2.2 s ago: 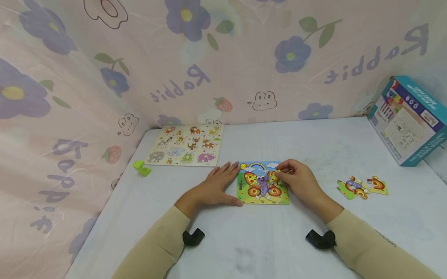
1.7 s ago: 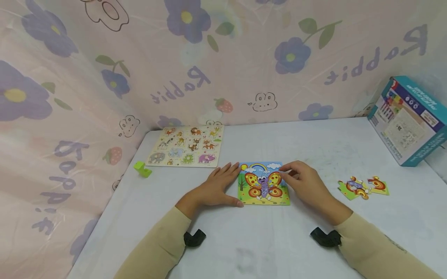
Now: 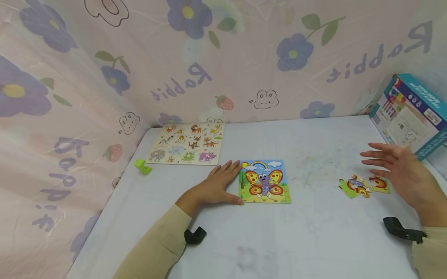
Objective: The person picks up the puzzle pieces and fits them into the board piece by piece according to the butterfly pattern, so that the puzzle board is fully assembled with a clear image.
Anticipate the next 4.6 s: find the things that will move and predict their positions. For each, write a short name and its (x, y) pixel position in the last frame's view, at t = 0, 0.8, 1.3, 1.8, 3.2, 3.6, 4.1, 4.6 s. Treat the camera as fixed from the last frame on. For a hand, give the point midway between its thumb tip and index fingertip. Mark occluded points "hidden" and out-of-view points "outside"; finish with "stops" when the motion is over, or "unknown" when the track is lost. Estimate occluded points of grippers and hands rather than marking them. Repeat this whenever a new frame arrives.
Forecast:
purple butterfly body puzzle piece: (357, 184) (357, 181) (345, 173) (297, 181) (269, 188) (265, 187) stops
right hand: (383, 147) (359, 177) (346, 167) (307, 178) (275, 192) (268, 205) (266, 210) (270, 205)

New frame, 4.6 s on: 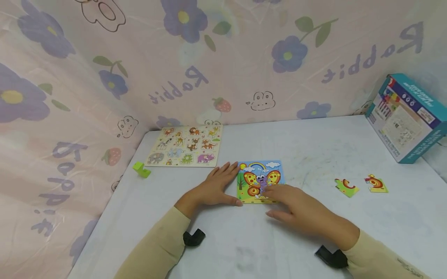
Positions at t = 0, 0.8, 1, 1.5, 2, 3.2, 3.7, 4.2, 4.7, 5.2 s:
green corner puzzle piece: (346, 188) (346, 188) (346, 188) (346, 188) (345, 186) (318, 184) (281, 194) (261, 191) (251, 192) (249, 192)
right hand: (268, 206) (342, 150) (363, 146) (357, 156) (344, 183) (319, 178) (285, 191) (264, 191) (252, 190) (253, 189)

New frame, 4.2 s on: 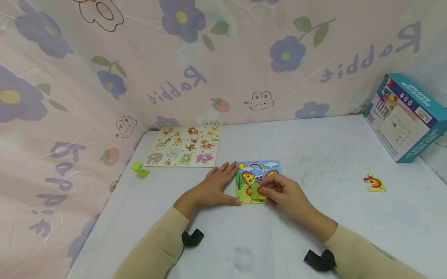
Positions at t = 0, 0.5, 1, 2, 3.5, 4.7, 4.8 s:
green corner puzzle piece: (259, 191) (249, 191) stops
right hand: (263, 190) (251, 190) (251, 189) (255, 186) (297, 163) (404, 148) (403, 149)

